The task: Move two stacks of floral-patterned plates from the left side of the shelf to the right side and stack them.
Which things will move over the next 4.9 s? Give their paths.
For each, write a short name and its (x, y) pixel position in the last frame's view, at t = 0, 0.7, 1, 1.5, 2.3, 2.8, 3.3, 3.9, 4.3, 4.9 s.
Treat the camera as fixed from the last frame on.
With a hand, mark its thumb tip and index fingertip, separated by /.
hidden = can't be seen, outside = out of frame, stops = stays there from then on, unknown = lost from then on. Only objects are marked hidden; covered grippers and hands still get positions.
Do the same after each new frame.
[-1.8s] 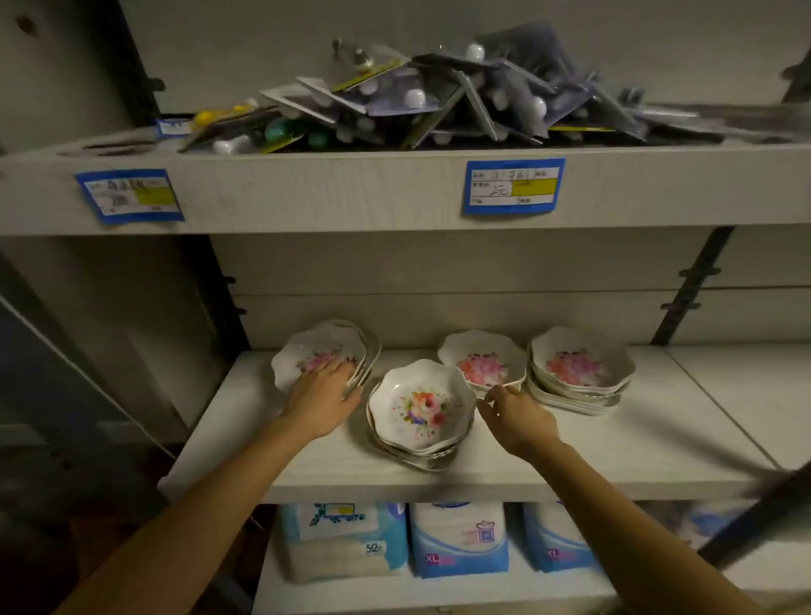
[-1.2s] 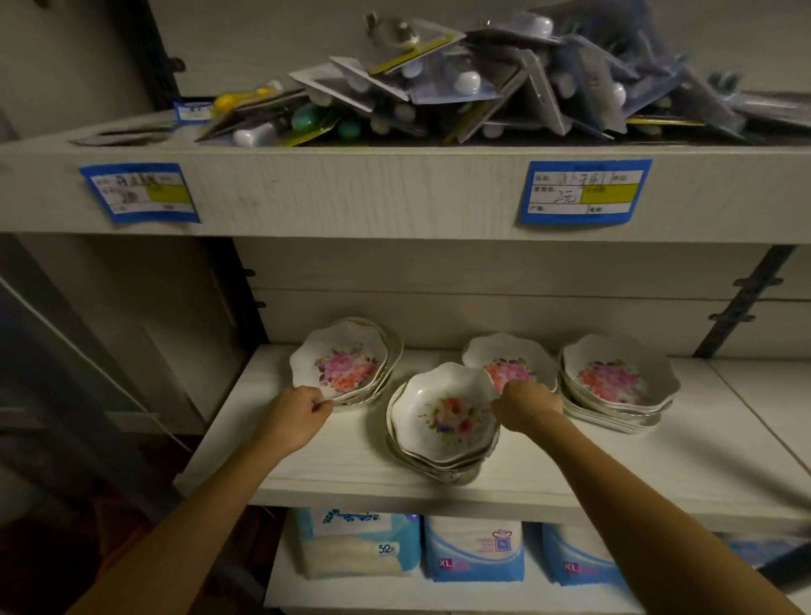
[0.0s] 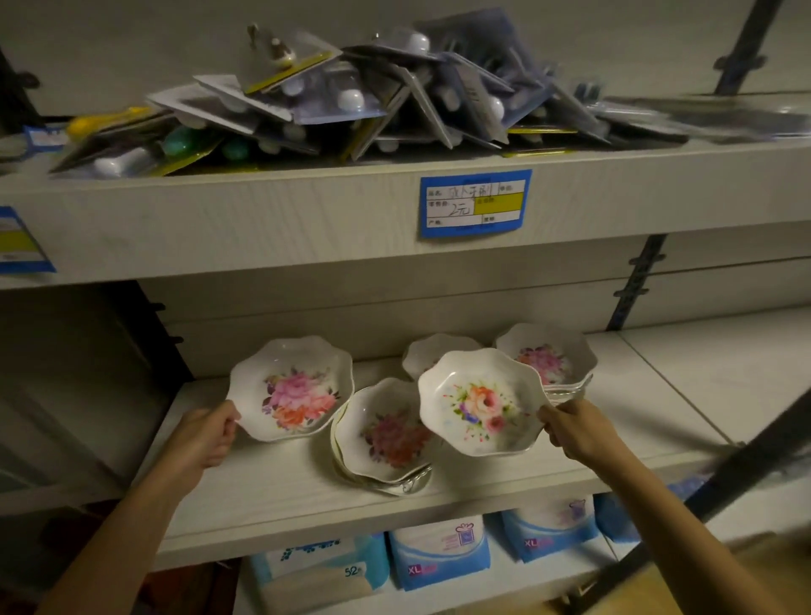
scalloped plate with pink and orange flowers: (290, 388) (519, 426) (660, 469) outside outside outside outside outside outside outside
scalloped plate with multicolored bouquet: (483, 402) (735, 494) outside outside outside outside outside outside hidden hidden
left hand: (237, 413)/(228, 428) (458, 421)/(452, 436) (587, 457)/(593, 475) outside outside outside outside outside outside outside
right hand: (540, 411)/(547, 436) outside outside outside outside outside outside outside outside outside

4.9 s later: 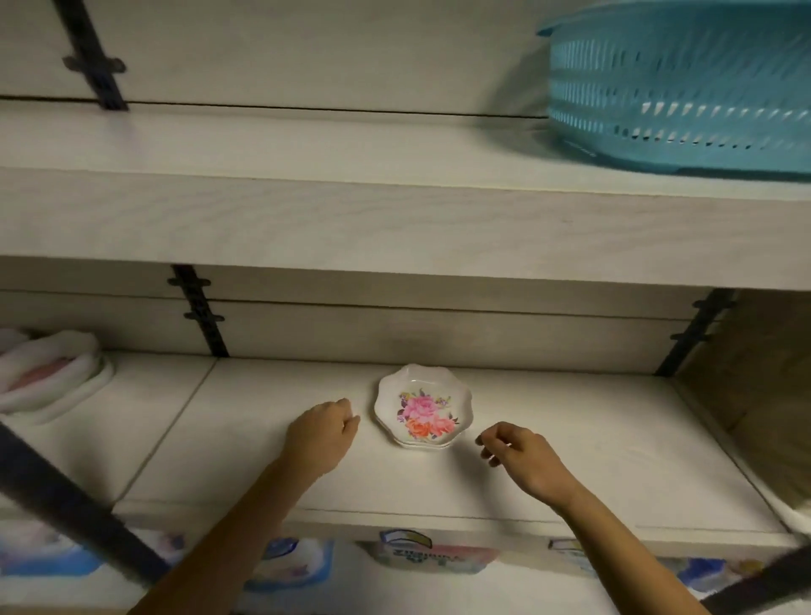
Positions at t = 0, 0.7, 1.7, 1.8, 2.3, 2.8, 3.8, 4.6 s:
scalloped plate with pink and orange flowers: (46, 369) (46, 369) (46, 369) (46, 369) (46, 369) outside outside outside
left hand: (357, 407)/(344, 427) outside outside outside outside outside outside outside
right hand: (484, 431)/(474, 442) (185, 484)/(191, 485) outside outside (33, 373)/(68, 375) outside outside outside

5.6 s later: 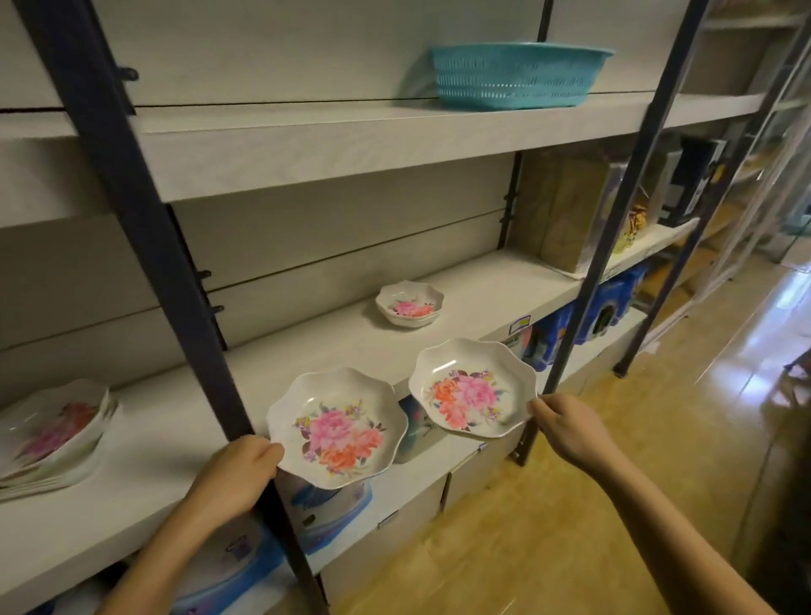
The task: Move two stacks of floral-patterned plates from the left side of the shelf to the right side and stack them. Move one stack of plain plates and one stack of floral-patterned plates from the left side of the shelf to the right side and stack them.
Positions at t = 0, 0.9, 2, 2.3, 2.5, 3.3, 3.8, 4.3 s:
scalloped plate with pink and orange flowers: (337, 426) (353, 341) (395, 293) (405, 296) stops
scalloped plate with pink and orange flowers: (473, 387) (433, 280) (435, 278) hidden hidden hidden hidden hidden
left hand: (279, 447)/(270, 478) (372, 399)/(357, 379) (381, 302)/(395, 309) (395, 298)/(397, 313) (395, 296)/(392, 316) (376, 353)/(366, 369) (250, 502)/(241, 524) outside
right hand: (528, 396)/(540, 429) (460, 283)/(471, 295) (458, 282)/(474, 295) (478, 276)/(491, 291) (484, 277)/(499, 292) (422, 322)/(434, 330) (340, 401)/(348, 410) (168, 486)/(177, 487)

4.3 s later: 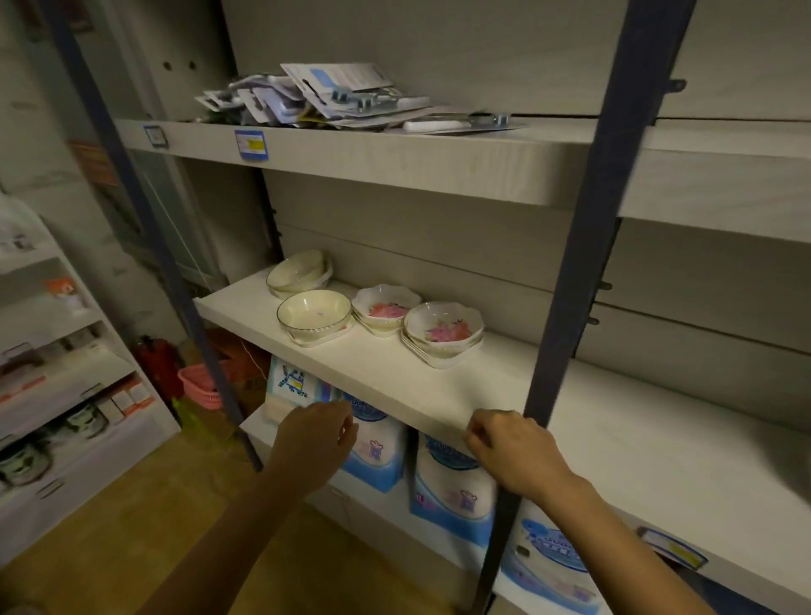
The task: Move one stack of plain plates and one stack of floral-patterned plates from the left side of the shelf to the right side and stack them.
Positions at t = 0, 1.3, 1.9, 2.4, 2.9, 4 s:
scalloped plate with pink and orange flowers: (444, 326) (444, 326) (444, 326) (445, 327) (438, 321) outside
plain cream round plate: (314, 312) (314, 312) (306, 306) (303, 294) (325, 282) (490, 471)
left hand: (360, 412)/(350, 415) (290, 307)/(281, 308) (283, 297)/(272, 302) (277, 288)/(267, 297) (302, 278)/(289, 287) (457, 427)/(422, 437)
right hand: (464, 423)/(467, 427) (393, 324)/(394, 334) (420, 321)/(429, 336) (462, 337)/(473, 348) (453, 334)/(452, 352) outside

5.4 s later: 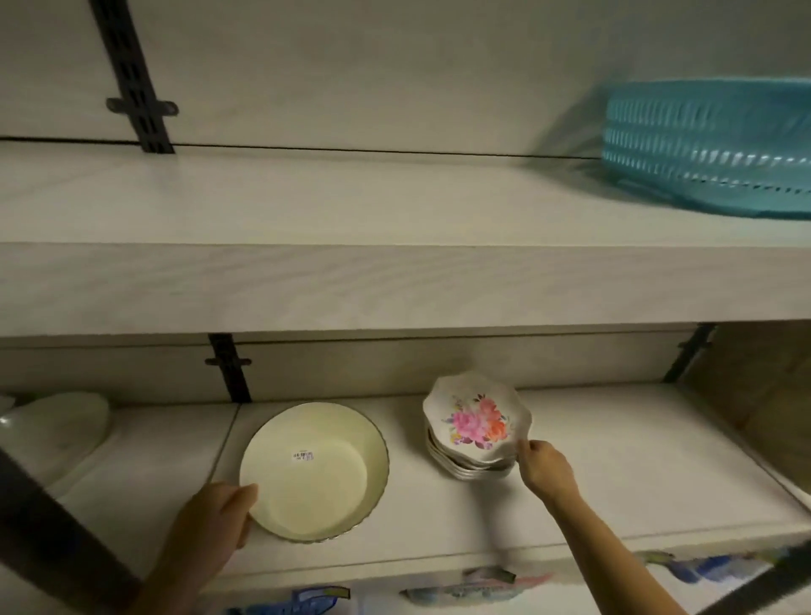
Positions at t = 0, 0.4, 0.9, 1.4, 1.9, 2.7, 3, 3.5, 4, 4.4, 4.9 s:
plain cream round plate: (314, 470) (323, 467) (338, 437) (346, 432) stops
plain cream round plate: (51, 437) (51, 437) (51, 437) (51, 437) (51, 437) (51, 437) (51, 437) (51, 437) (54, 441) (1, 450) outside
left hand: (255, 483)/(253, 523) (268, 487)/(269, 520) (292, 458)/(294, 481) (303, 450)/(293, 483) (201, 567)/(186, 608) outside outside outside outside outside outside
right hand: (519, 432)/(515, 464) (511, 433)/(529, 473) (498, 452)/(516, 496) (480, 450)/(495, 488) (368, 483)/(395, 507) outside outside outside (44, 465)/(57, 482) outside/(6, 492) outside

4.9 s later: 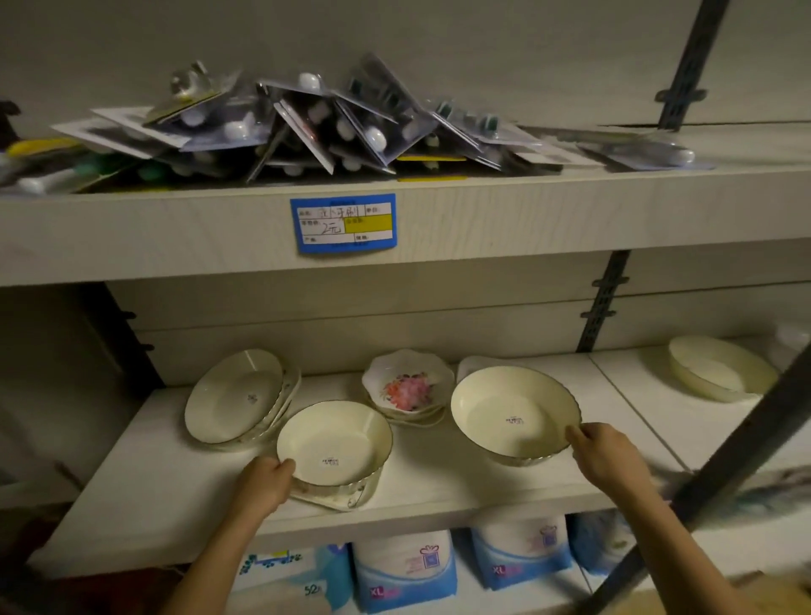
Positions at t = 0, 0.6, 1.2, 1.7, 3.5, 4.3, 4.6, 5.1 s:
plain cream round plate: (335, 445) (443, 430) (700, 499) outside outside (758, 355) stops
plain cream round plate: (516, 412) (626, 470) outside outside (764, 353) hidden hidden hidden
left hand: (289, 466)/(286, 487) (390, 437)/(385, 467) (636, 484)/(639, 516) outside outside (731, 368)/(742, 394) (791, 397)/outside outside
right hand: (567, 424)/(572, 456) (705, 509)/(692, 548) outside outside outside outside outside outside

